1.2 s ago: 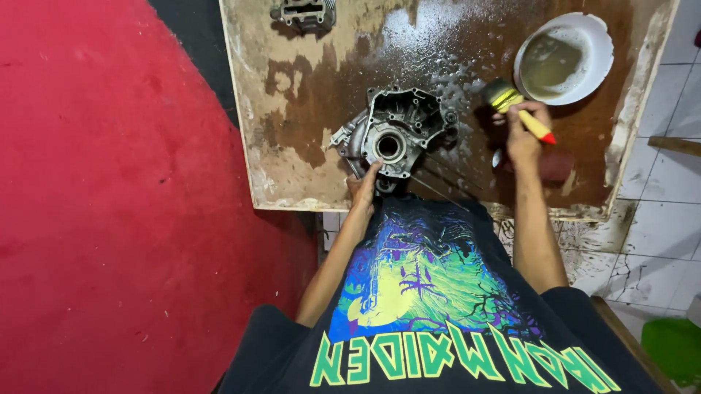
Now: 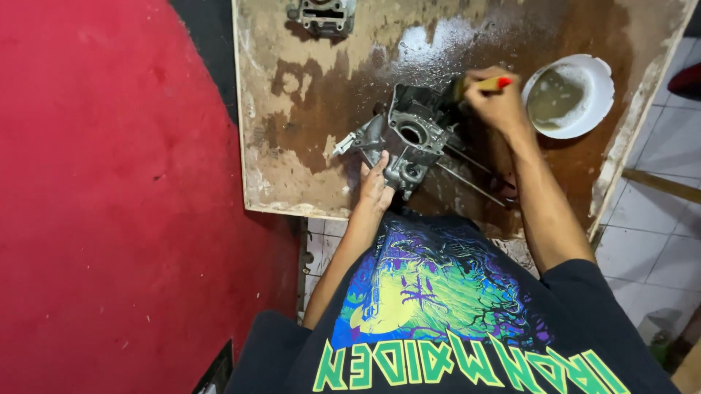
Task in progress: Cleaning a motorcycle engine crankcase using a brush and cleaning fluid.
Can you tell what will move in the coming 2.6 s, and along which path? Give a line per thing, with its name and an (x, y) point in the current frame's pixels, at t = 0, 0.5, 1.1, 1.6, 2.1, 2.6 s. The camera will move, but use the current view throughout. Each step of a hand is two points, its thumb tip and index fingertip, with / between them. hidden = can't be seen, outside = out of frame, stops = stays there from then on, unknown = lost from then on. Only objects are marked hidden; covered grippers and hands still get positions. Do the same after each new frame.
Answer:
yellow brush with red tip: (475, 86) (469, 77) (455, 90) (455, 82) (461, 80) (475, 74)
left hand: (387, 155)/(381, 144) (379, 151)/(391, 144) (384, 142)/(392, 135) stops
right hand: (475, 80)/(472, 72) (465, 71)/(463, 67) (449, 90)/(450, 92) (450, 85)/(448, 91) (451, 85)/(450, 88) (463, 75)/(459, 75)

